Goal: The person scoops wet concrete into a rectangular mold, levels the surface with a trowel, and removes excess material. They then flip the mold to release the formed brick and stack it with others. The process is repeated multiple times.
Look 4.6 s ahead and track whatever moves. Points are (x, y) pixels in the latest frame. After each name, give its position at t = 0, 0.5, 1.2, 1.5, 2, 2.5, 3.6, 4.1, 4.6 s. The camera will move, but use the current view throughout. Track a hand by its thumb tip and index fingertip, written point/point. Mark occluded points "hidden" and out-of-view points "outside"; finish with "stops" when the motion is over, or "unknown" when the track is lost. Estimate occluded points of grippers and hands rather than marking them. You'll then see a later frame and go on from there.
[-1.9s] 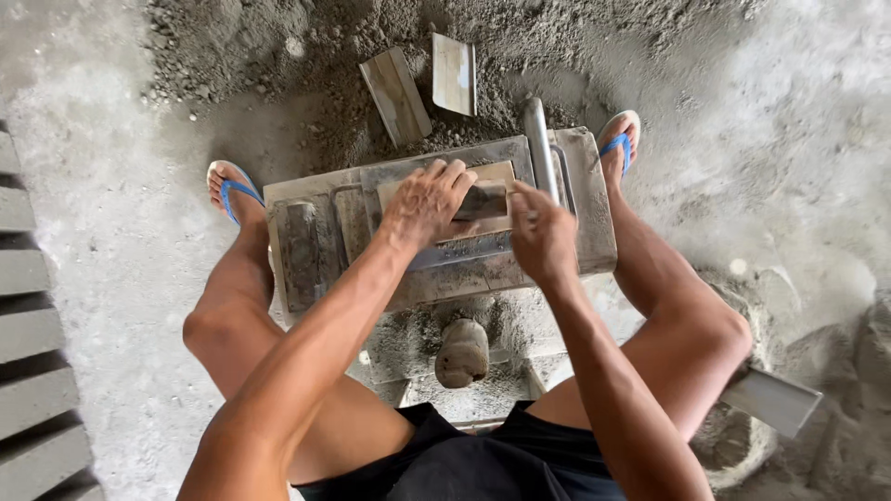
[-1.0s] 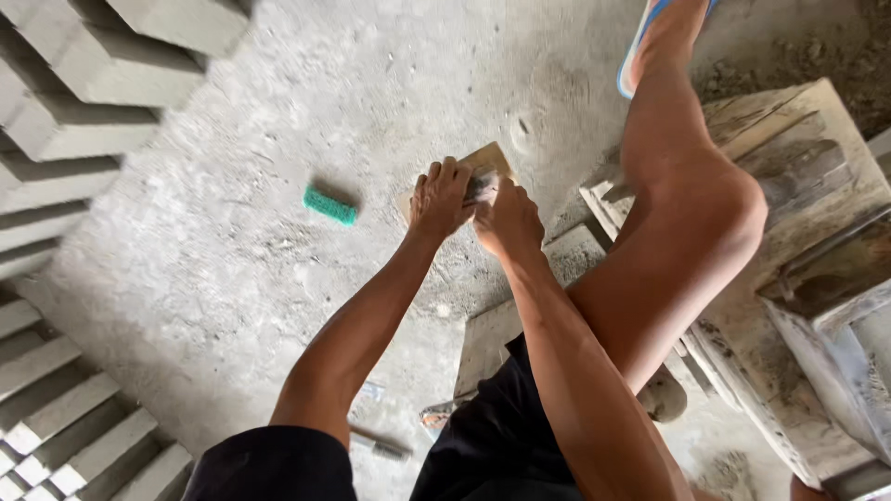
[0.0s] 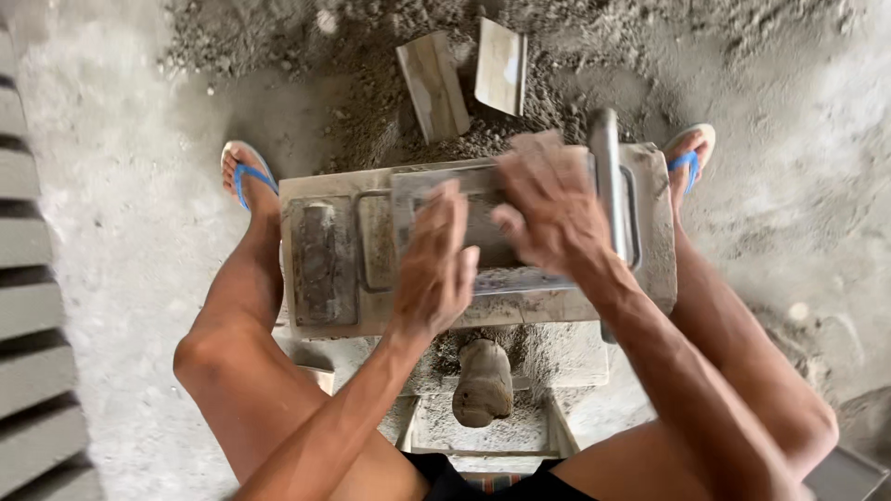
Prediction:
wide metal scraper trowel: (846, 476) (846, 476) (675, 430) (720, 437) outside (698, 275) (510, 223) (595, 162) (579, 224)
left hand: (471, 256)/(464, 204) (834, 278)/(858, 211) (886, 457)/(826, 420) outside/(865, 419) outside/(882, 288) (447, 184)/(443, 149) (429, 212)/(425, 173) stops
right hand: (491, 209)/(499, 161) (890, 352)/(877, 343) (640, 420)/(632, 419) (699, 427)/(688, 430) (868, 453)/(877, 475) (638, 281)/(666, 276) (527, 229)/(578, 176) (602, 186)/(621, 161) (579, 239)/(619, 234)

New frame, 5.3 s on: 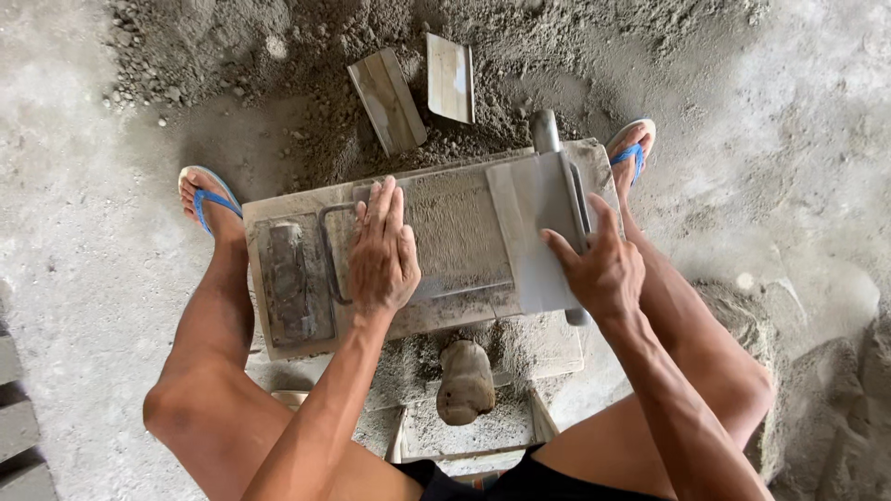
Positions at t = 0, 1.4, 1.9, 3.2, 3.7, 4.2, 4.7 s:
wide metal scraper trowel: (540, 232) (516, 240) (555, 213) (775, 462) (815, 453) (876, 417) (792, 350)
left hand: (407, 235)/(402, 196) (402, 244)/(397, 205) (400, 241)/(399, 202) (825, 452)/(783, 414) (814, 369)/(770, 343) (831, 338)/(782, 314) (800, 305)/(761, 290)
right hand: (546, 240)/(590, 208) (523, 243)/(565, 213) (542, 223)/(573, 212) (719, 458)/(731, 451) (760, 452)/(782, 446) (818, 430)/(849, 422) (741, 357)/(753, 336)

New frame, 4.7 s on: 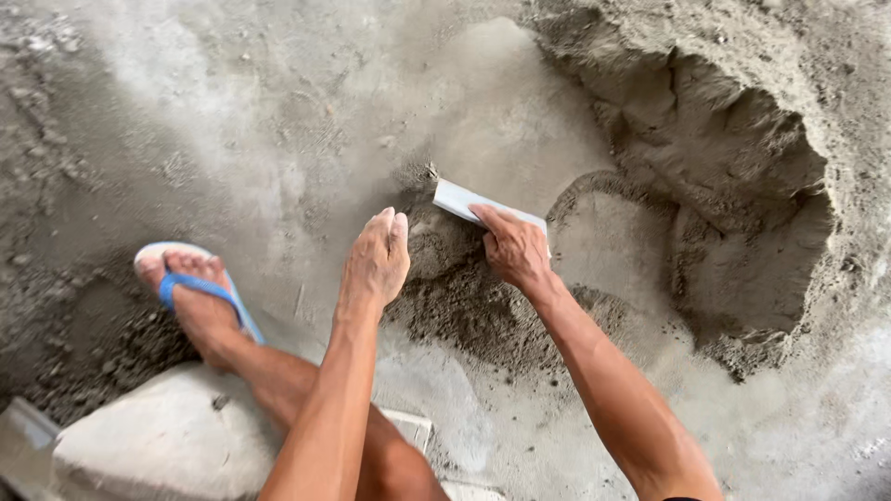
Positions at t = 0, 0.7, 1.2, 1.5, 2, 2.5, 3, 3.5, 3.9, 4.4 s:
wide metal scraper trowel: (487, 212) (661, 257) (620, 361) (584, 350) (380, 270) (382, 279) (422, 220) (433, 290) (424, 334) (424, 334)
left hand: (400, 221)/(393, 218) (514, 302)/(493, 287) (439, 308)/(428, 291) (389, 298)/(385, 280) (232, 288)/(254, 288) (281, 258)/(296, 250) (318, 255)/(332, 252) (276, 363)/(297, 349) outside outside
right hand: (490, 243)/(473, 215) (653, 293)/(670, 270) (601, 388)/(620, 378) (572, 368)/(609, 367) (385, 302)/(399, 307) (375, 295)/(397, 305) (443, 233)/(428, 231) (435, 303)/(458, 259) outside outside

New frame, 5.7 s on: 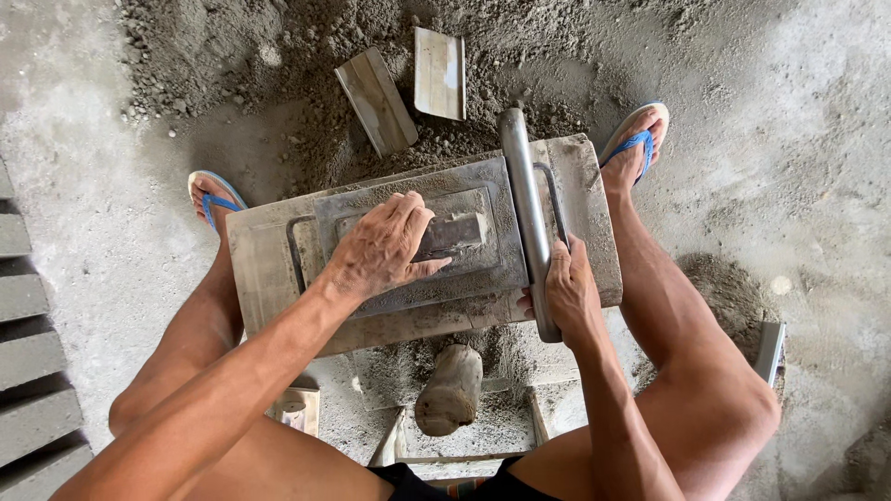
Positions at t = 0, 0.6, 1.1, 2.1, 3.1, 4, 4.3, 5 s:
rectangular metal brick mold: (422, 237) (422, 237) (422, 237) (422, 237) (422, 237) (440, 250) (439, 233) (410, 171)
dark press lid with handle: (425, 239) (419, 237) (412, 242) (412, 244) (427, 240) (437, 249) (438, 238) (409, 173)
steel pipe: (530, 225) (545, 276) (428, 291) (425, 275) (435, 299) (583, 200) (577, 221) (577, 221)
left hand: (453, 273)/(428, 228) (467, 261)/(443, 202) (408, 291)/(374, 214) (409, 300)/(378, 218) (409, 295)/(376, 219) (313, 216)/(322, 238) (311, 213)/(325, 224) (285, 157)/(292, 184)
right hand: (561, 247)/(553, 243) (539, 255)/(552, 250) (400, 251)/(416, 279) (404, 241)/(427, 269) (407, 265)/(421, 297) (574, 220)/(611, 176) (538, 165)/(536, 171) (509, 83)/(505, 107)

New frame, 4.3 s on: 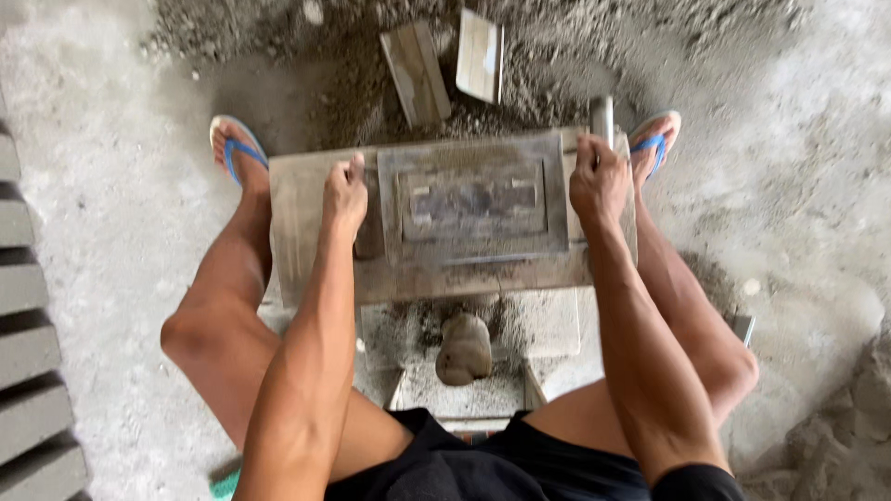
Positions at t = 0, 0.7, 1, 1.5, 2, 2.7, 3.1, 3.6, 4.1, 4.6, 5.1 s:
rectangular metal brick mold: (473, 199) (458, 134) (467, 271) (485, 379) (486, 377) (478, 329) (478, 329) (478, 329) (478, 329) (478, 329) hidden
dark press lid with handle: (472, 203) (458, 137) (467, 277) (485, 391) (498, 464) (495, 373) (497, 377) (326, 235) stops
gray concrete brick: hidden hidden hidden hidden (492, 403) (475, 357) (475, 357) (475, 357) (475, 357) (487, 372) (496, 329)
left hand: (353, 163)/(359, 177) (343, 102)/(342, 131) (409, 172)/(394, 194) (372, 337)/(375, 353) (397, 318)/(391, 309) (493, 418)/(496, 362) (504, 417)/(494, 363) (352, 240)/(329, 240) (353, 251)/(316, 240) (402, 336)/(426, 340) (383, 295)/(434, 314)
right hand: (583, 143)/(577, 150) (567, 64)/(558, 87) (591, 302)/(577, 301) (619, 332)/(599, 353) (574, 329)/(574, 337) (556, 404)/(544, 378) (554, 417)/(544, 387) (340, 216)/(323, 196) (462, 224)/(447, 202) (568, 336)/(570, 352) (579, 287)/(566, 292)

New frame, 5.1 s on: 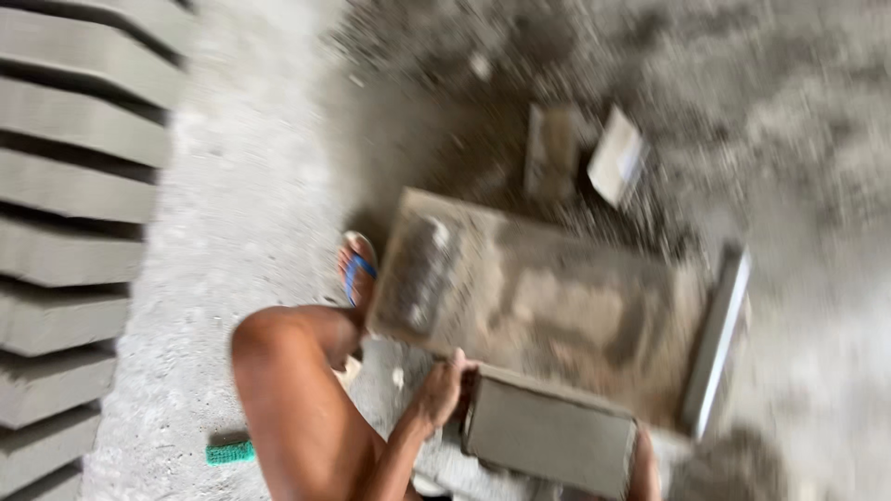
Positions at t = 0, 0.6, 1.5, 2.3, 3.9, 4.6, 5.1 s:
gray concrete brick: (551, 434) hidden hidden outside outside outside outside

